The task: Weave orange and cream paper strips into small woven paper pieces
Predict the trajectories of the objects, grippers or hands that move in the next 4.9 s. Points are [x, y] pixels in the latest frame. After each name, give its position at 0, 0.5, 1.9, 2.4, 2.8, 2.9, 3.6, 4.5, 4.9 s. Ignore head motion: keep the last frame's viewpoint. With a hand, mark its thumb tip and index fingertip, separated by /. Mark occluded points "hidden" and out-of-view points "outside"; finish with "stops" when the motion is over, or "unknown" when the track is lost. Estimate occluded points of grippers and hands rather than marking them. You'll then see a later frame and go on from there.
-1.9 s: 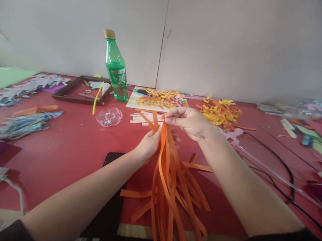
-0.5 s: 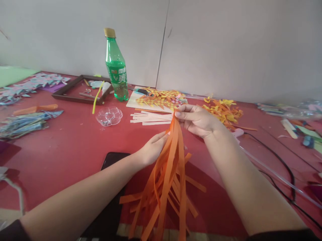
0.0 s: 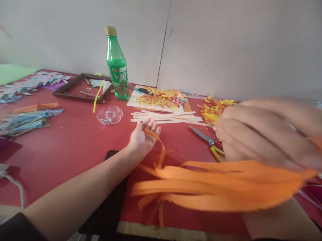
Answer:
bundle of orange paper strips: [175, 176] [183, 182] [179, 196] [177, 198] [168, 189] stops
left hand: [140, 122]/[148, 119] [145, 111]/[169, 126] [176, 140]/[175, 146] [174, 145]/[178, 147] [173, 145]/[173, 149] [173, 146]/[173, 148] [178, 144]/[170, 148] [174, 144]/[173, 141] [172, 142]/[170, 140]

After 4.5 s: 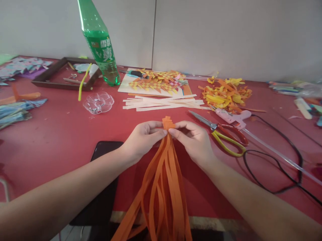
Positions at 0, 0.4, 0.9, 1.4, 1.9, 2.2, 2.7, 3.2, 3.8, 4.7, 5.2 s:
left hand: [170, 131]/[169, 128] [168, 129]/[166, 127] [168, 131]/[167, 127] [170, 131]/[166, 127] [170, 131]/[169, 126] [168, 132]/[166, 124] [169, 131]/[164, 123] stops
right hand: [170, 130]/[173, 129] [173, 128]/[177, 129] [168, 133]/[174, 135] [169, 133]/[176, 133] [171, 130]/[176, 129] [170, 130]/[175, 132] [170, 130]/[174, 135] [168, 131]/[173, 136] [171, 128]/[175, 133] [166, 133]/[171, 133] [168, 131]/[171, 137]

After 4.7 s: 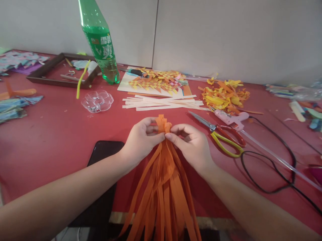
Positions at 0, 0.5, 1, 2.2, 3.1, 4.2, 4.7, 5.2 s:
left hand: [168, 133]/[164, 124] [169, 133]/[163, 123] [170, 129]/[162, 123] [168, 130]/[166, 123] [167, 129]/[164, 124] [171, 129]/[169, 130] [174, 131]/[167, 135] [172, 130]/[168, 134]
right hand: [166, 133]/[171, 133] [168, 131]/[171, 137] [170, 130]/[174, 133] [172, 130]/[178, 129] [170, 133]/[176, 130] [174, 130]/[175, 126] [172, 130]/[170, 128] [173, 130]/[175, 114]

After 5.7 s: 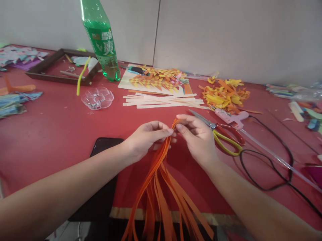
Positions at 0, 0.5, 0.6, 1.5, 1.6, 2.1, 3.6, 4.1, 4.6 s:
right hand: [177, 125]/[178, 117] [177, 126]/[181, 118] [177, 126]/[178, 120] [178, 126]/[178, 127] [177, 126]/[177, 127] [176, 129]/[179, 124] [175, 129]/[178, 129] stops

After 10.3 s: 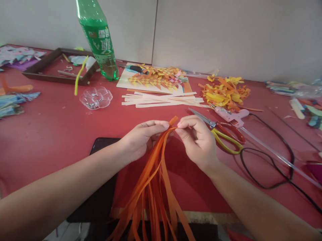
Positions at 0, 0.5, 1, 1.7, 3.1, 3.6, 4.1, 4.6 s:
left hand: [168, 125]/[169, 126] [170, 127]/[171, 128] [169, 126]/[171, 128] [172, 128]/[170, 129] [169, 126]/[169, 125] [174, 128]/[170, 131] stops
right hand: [179, 128]/[180, 131] [177, 128]/[177, 127] [177, 129]/[176, 129] [174, 129]/[175, 126] [180, 125]/[181, 127] [176, 127]/[178, 123] [174, 128]/[174, 124] [175, 128]/[173, 124]

